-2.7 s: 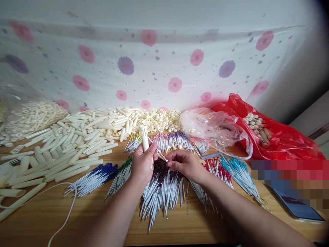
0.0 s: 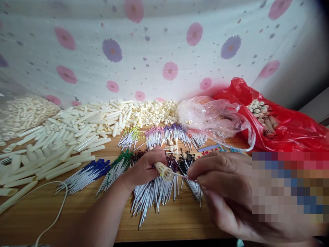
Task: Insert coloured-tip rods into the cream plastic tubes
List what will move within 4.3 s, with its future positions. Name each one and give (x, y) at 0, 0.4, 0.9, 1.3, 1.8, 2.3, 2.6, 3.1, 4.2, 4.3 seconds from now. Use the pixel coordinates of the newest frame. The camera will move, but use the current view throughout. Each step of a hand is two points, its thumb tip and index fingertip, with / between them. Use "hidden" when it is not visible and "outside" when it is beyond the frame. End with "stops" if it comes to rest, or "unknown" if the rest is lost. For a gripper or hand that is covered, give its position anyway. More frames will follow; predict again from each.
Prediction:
cream plastic tube: (162, 169) (165, 169) (165, 157) (162, 151) (137, 133) (138, 138) (139, 138) (145, 141) (154, 159) (154, 160)
pink-tipped rod: (184, 177) (178, 174) (173, 157) hidden hidden hidden hidden hidden hidden hidden
purple-tipped rod: hidden hidden hidden hidden hidden hidden (166, 124) (157, 154) (194, 165) (182, 171)
left hand: (172, 170)/(165, 177) (172, 170)/(162, 174) (163, 159)/(161, 162) (161, 154)/(155, 158) (131, 138)/(142, 145) (145, 141)/(143, 147) (147, 141)/(144, 146) (157, 146)/(155, 147) (162, 159)/(156, 164) (163, 159)/(158, 164)
right hand: (203, 186)/(196, 204) (190, 180)/(182, 185) (182, 155)/(180, 158) (177, 148)/(174, 152) (174, 129)/(170, 130) (165, 130)/(167, 127) (169, 124)/(169, 120) (156, 159)/(159, 141) (225, 171)/(229, 174) (211, 185)/(205, 194)

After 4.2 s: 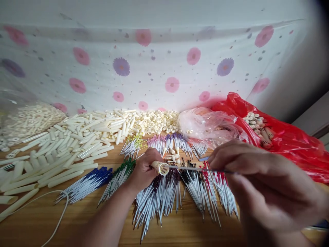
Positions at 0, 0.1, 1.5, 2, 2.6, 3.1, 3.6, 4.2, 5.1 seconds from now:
cream plastic tube: (159, 167) (159, 168) (164, 158) (163, 154) (150, 149) (154, 151) (156, 151) (159, 153) (163, 166)
purple-tipped rod: (199, 169) (190, 174) (172, 157) hidden hidden hidden hidden hidden hidden
orange-tipped rod: hidden hidden hidden hidden hidden hidden (173, 155) (170, 161) (208, 174)
left hand: (167, 166)/(161, 171) (167, 167)/(162, 171) (163, 160)/(161, 162) (161, 157)/(160, 158) (158, 153)/(155, 156) (161, 154)/(155, 160) (165, 157)/(164, 158) (170, 162)/(167, 164) (172, 166)/(170, 169)
right hand: (225, 175)/(228, 176) (214, 187)/(210, 193) (180, 156)/(178, 158) (175, 152)/(174, 155) (196, 145)/(193, 147) (195, 149)/(194, 149) (176, 152)/(178, 156) (170, 158)/(173, 159) (229, 189)/(232, 187)

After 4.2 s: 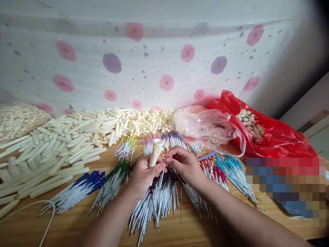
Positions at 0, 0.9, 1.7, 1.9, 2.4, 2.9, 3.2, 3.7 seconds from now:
cream plastic tube: (155, 154) (159, 169) (164, 169) (165, 165) (165, 163) (165, 161) stops
orange-tipped rod: (166, 163) (207, 178) (184, 167) (176, 165) (173, 163) (171, 161) (170, 162) hidden
left hand: (166, 164)/(163, 166) (168, 168)/(167, 171) (170, 170)/(167, 170) (166, 173)/(167, 165) (164, 169)/(162, 163) (163, 168)/(160, 160) stops
right hand: (166, 160)/(169, 161) (228, 193)/(232, 192) (193, 171)/(189, 172) (186, 169)/(180, 167) (184, 161)/(184, 165) (182, 161)/(180, 164) (185, 160)/(181, 161) (183, 161)/(176, 161)

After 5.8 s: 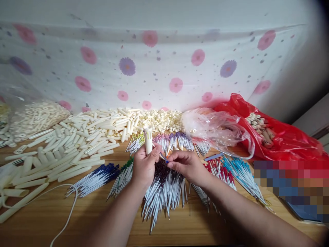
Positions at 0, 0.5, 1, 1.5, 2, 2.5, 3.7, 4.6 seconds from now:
cream plastic tube: (149, 143) (153, 141) (170, 160) (173, 167) (172, 162) (172, 160) (174, 158) (174, 157)
blue-tipped rod: (163, 158) (165, 157) (225, 159) (207, 165) (199, 156) (197, 156) (190, 159) (180, 158)
left hand: (160, 146)/(158, 147) (164, 147)/(162, 151) (177, 163)/(172, 166) (179, 164)/(176, 170) (177, 160)/(173, 163) (176, 159)/(172, 160) (173, 162)/(171, 158) (176, 163)/(171, 158)
right hand: (167, 165)/(169, 165) (172, 166)/(167, 164) (243, 168)/(250, 157) (216, 171)/(212, 174) (207, 162)/(209, 157) (205, 163)/(208, 158) (193, 161)/(193, 159) (192, 157)/(189, 161)

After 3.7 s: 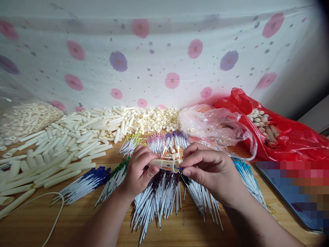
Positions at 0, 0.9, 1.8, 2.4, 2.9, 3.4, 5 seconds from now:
cream plastic tube: (163, 165) (164, 164) (140, 146) (153, 151) (156, 169) (159, 169) (163, 181)
blue-tipped rod: (178, 169) (169, 165) hidden hidden hidden hidden hidden
blue-grey tweezers: (212, 158) (212, 158) (212, 158) (212, 158) (211, 160) (223, 175) (200, 183)
left hand: (159, 171)/(161, 164) (163, 172)/(161, 163) (144, 150)/(149, 162) (162, 161)/(159, 167) (168, 175)/(155, 180) (168, 180)/(150, 179) (169, 198)/(151, 191)
right hand: (182, 171)/(182, 170) (182, 165)/(178, 170) (175, 158)/(170, 158) unknown

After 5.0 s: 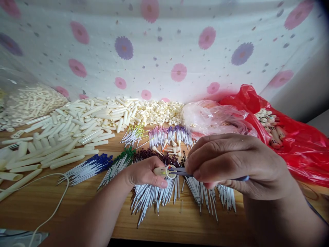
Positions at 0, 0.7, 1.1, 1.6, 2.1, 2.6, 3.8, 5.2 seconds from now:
cream plastic tube: (163, 172) (164, 168) (161, 175) (161, 175) (163, 173) (163, 174) (160, 157) (156, 156)
blue-grey tweezers: (206, 174) (208, 161) (203, 177) (205, 173) (206, 169) (209, 168) (218, 153) (174, 158)
left hand: (168, 188)/(151, 180) (170, 181)/(150, 173) (163, 197)/(147, 183) (161, 198)/(146, 184) (165, 194)/(147, 183) (167, 196)/(147, 183) (168, 158)/(154, 164) (166, 160)/(158, 164)
right hand: (216, 191)/(205, 197) (202, 175)/(196, 171) (220, 191)/(206, 197) (223, 189)/(212, 193) (214, 183)/(207, 184) (217, 180)/(210, 181) (215, 165)/(214, 158) (204, 177)/(187, 179)

